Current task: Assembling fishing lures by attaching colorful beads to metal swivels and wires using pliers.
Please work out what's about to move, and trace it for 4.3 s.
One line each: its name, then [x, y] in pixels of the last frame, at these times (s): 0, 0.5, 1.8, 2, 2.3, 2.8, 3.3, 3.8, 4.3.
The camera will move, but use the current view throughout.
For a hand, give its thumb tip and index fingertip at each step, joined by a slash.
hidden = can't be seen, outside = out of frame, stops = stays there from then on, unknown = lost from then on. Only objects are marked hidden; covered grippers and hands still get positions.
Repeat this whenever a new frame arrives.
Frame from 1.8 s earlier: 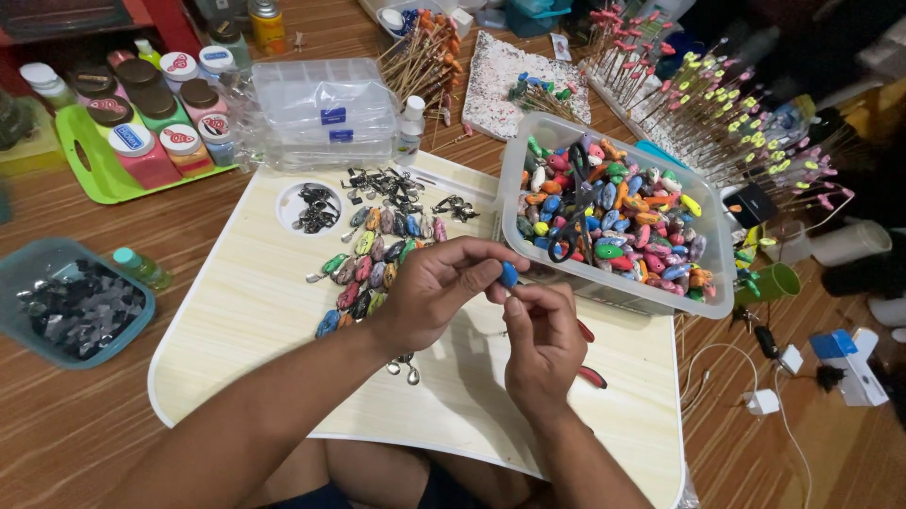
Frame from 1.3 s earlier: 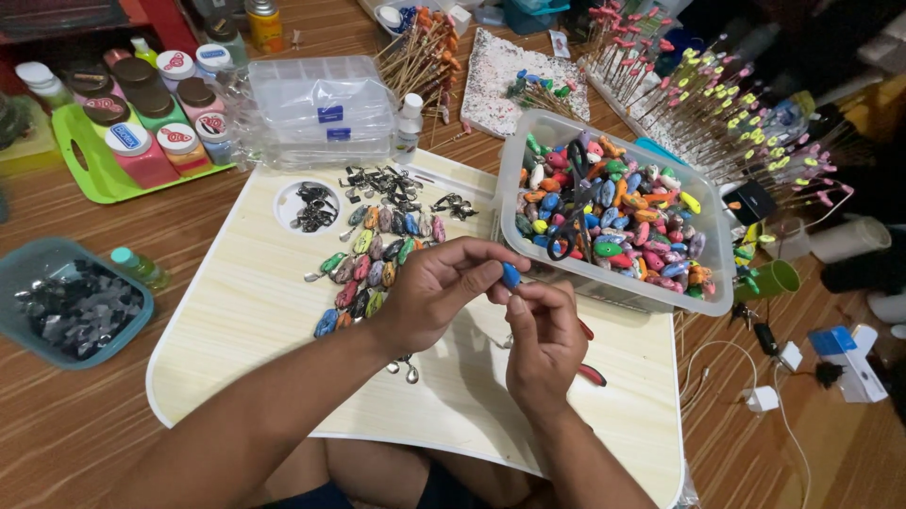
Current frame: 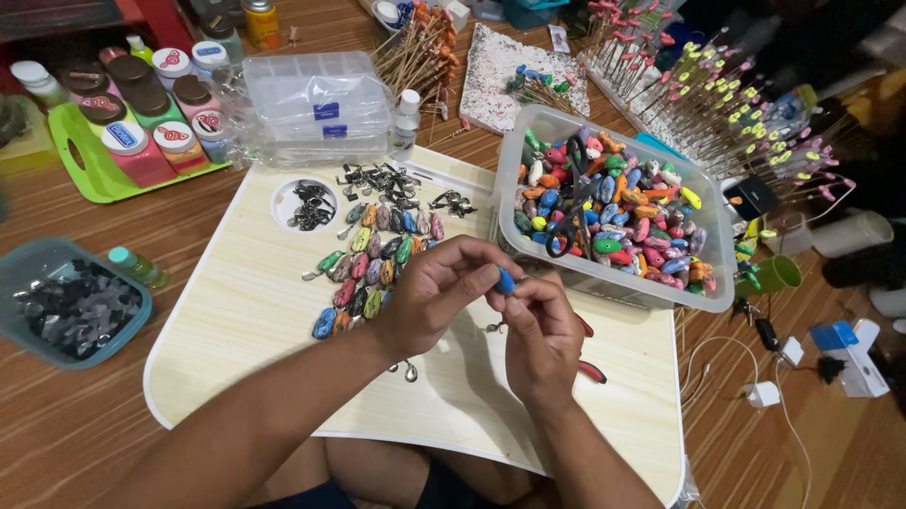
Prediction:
blue lure bead with wire and hook: [504, 281] [503, 290] [490, 273] [478, 248] [499, 269] [493, 283] [490, 282] [489, 286] [494, 290]
left hand: [490, 270]/[507, 261] [493, 285]/[502, 277] [505, 293]/[491, 254] [492, 260]/[478, 229] [506, 284]/[496, 260] [505, 287]/[510, 278] [497, 286]/[509, 272] [504, 290]/[508, 280] [501, 301]/[507, 288]
right hand: [507, 298]/[508, 290] [504, 301]/[504, 294] [479, 301]/[481, 294] [478, 300]/[481, 293] [493, 291]/[496, 285] [557, 290]/[558, 283] [515, 290]/[514, 261] [516, 289]/[514, 276] [526, 294]/[521, 292]

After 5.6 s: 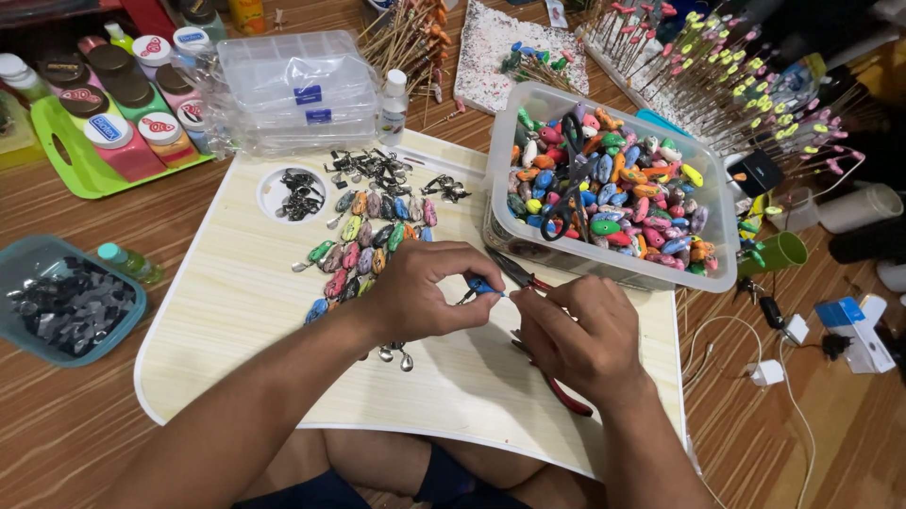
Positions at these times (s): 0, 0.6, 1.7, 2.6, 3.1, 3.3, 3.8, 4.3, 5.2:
blue lure bead with wire and hook: [480, 286] [479, 284] [527, 271] [521, 276] [521, 275] [524, 279] stops
left hand: [491, 298]/[497, 291] [492, 298]/[495, 291] [500, 286]/[509, 271] [500, 271]/[506, 262] [507, 281]/[508, 274] [506, 274]/[506, 273] [506, 274]/[507, 272] [506, 278]/[515, 272] [504, 283]/[515, 280]
right hand: [525, 296]/[526, 301] [537, 301]/[529, 301] [532, 280]/[529, 258] [526, 282]/[523, 263] [523, 279]/[519, 264] [525, 285]/[522, 266] [521, 285]/[521, 269] [526, 284]/[530, 263] [531, 275]/[528, 262]

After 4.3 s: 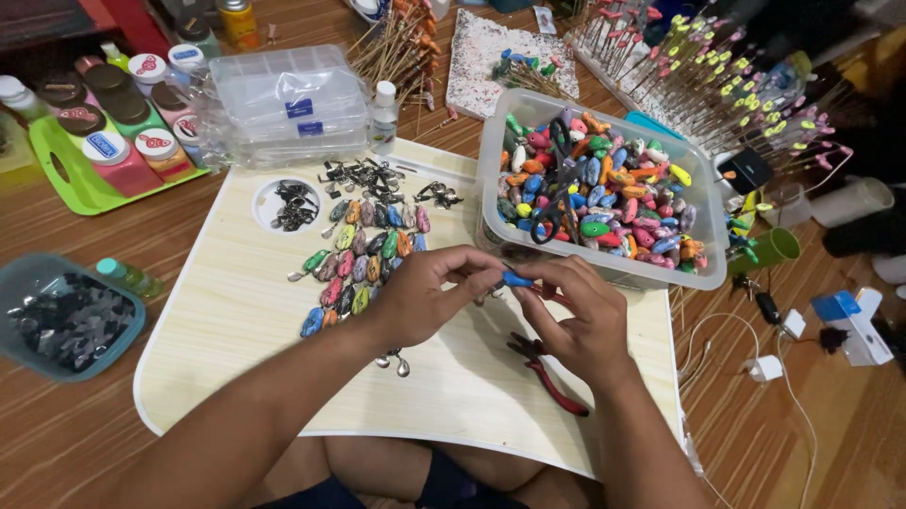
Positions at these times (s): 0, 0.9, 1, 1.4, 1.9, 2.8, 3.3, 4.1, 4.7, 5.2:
blue lure bead with wire and hook: [515, 280] [516, 276] [515, 276] [515, 284] [518, 285] [521, 280] [517, 281] [497, 300] [505, 298] hidden
left hand: [493, 279]/[503, 273] [491, 284]/[502, 281] [493, 285]/[504, 282] [494, 282]/[500, 274] [497, 286]/[506, 277] [495, 279]/[502, 279] [501, 285]/[505, 276] [502, 291]/[509, 284] [509, 300]/[508, 287] [509, 290]/[509, 282]
right hand: [513, 285]/[516, 264] [519, 276]/[515, 263] [519, 280]/[517, 268] [515, 282]/[512, 274] [515, 284]/[515, 270] [553, 278]/[554, 277] [538, 280]/[540, 271] [519, 290]/[514, 287] [519, 290]/[517, 288] [525, 287]/[521, 286]

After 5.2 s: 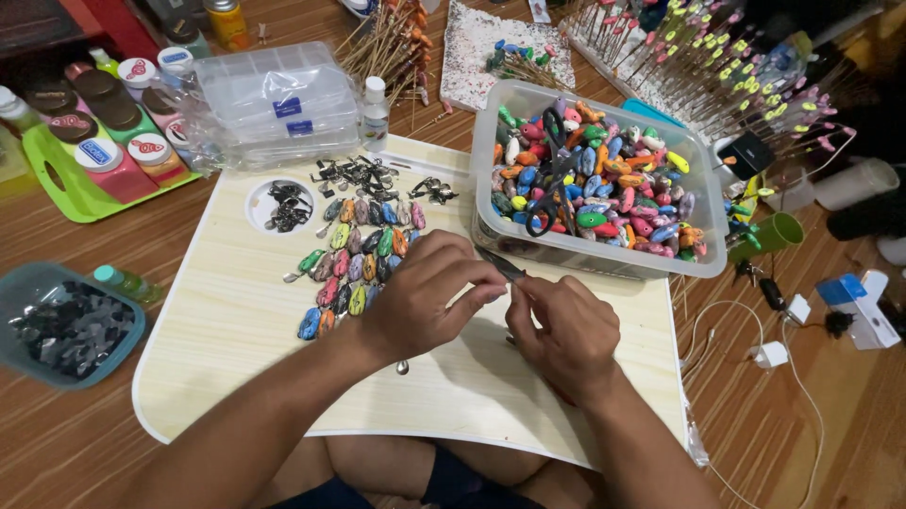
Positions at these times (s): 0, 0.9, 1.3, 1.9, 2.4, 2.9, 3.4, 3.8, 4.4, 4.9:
blue lure bead with wire and hook: hidden hidden [491, 291] [489, 281] [490, 288] [457, 227] [487, 254] [479, 248] [484, 279] [479, 282]
left hand: [502, 285]/[502, 276] [500, 292]/[504, 286] [490, 278]/[493, 276] [496, 288]/[470, 285] [492, 289]/[454, 307] [451, 221]/[412, 229] [482, 256]/[437, 252] [474, 243]/[439, 247] [481, 269]/[501, 257] [470, 274]/[472, 272]
right hand: [519, 281]/[515, 280] [512, 283]/[508, 282] [521, 275]/[520, 273] [529, 274]/[523, 271] [517, 279]/[506, 275] [489, 292]/[485, 289] [501, 279]/[497, 272] [492, 267]/[491, 264] [500, 274]/[498, 270] [494, 294]/[496, 274]

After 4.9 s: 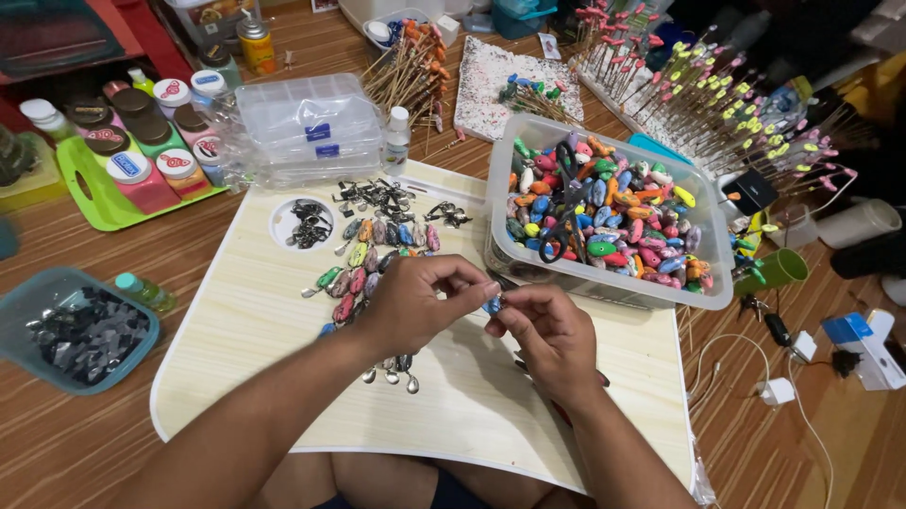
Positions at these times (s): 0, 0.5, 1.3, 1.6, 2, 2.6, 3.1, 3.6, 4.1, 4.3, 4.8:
blue lure bead with wire and hook: [493, 303] [493, 307] [500, 299] [499, 297] [501, 296] [499, 299] [497, 302] [498, 301] [498, 300] [499, 300] [478, 279]
left hand: [485, 295]/[486, 293] [485, 295]/[486, 298] [491, 299]/[501, 289] [491, 298]/[500, 288] [494, 300]/[501, 285] [491, 303]/[500, 290] [493, 310]/[502, 290] [490, 312]/[500, 272] [485, 298]/[495, 280] [485, 297]/[495, 280] [487, 302]/[488, 260]
right hand: [506, 315]/[508, 296] [504, 317]/[507, 300] [511, 313]/[517, 293] [512, 313]/[517, 293] [515, 311]/[519, 290] [513, 315]/[518, 292] [508, 319]/[516, 297] [507, 321]/[520, 300] [502, 323]/[518, 312] [501, 323]/[518, 313] [567, 351]/[574, 336]

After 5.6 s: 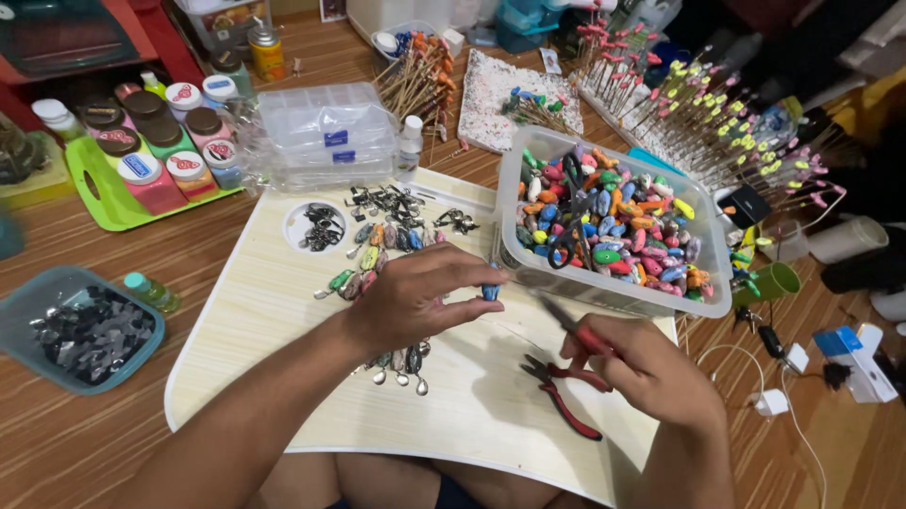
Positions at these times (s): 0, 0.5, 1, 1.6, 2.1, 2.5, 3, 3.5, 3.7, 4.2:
blue lure bead with wire and hook: [490, 287] [488, 289] [495, 297] [517, 340] [523, 350] [519, 345] [520, 347] [506, 304] [504, 305] [494, 293]
red-handled needle-nose pliers: [586, 336] [556, 331] [548, 331] [552, 347] [553, 343] [555, 344] [552, 341] [566, 330] stops
left hand: [492, 308]/[501, 279] [489, 319]/[497, 287] [492, 326]/[503, 298] [506, 366]/[525, 345] [519, 373]/[535, 358] [510, 369]/[533, 350] [516, 365]/[533, 351] [508, 328]/[524, 304] [509, 329]/[520, 303] [502, 312]/[508, 288]
right hand: [608, 369]/[574, 361] [535, 337]/[526, 326] [533, 342]/[519, 324] [528, 354]/[546, 361] [521, 358]/[557, 352] [524, 350]/[548, 354] [531, 356]/[543, 347] [548, 341]/[549, 324] [549, 337]/[546, 319] [549, 340]/[545, 318]

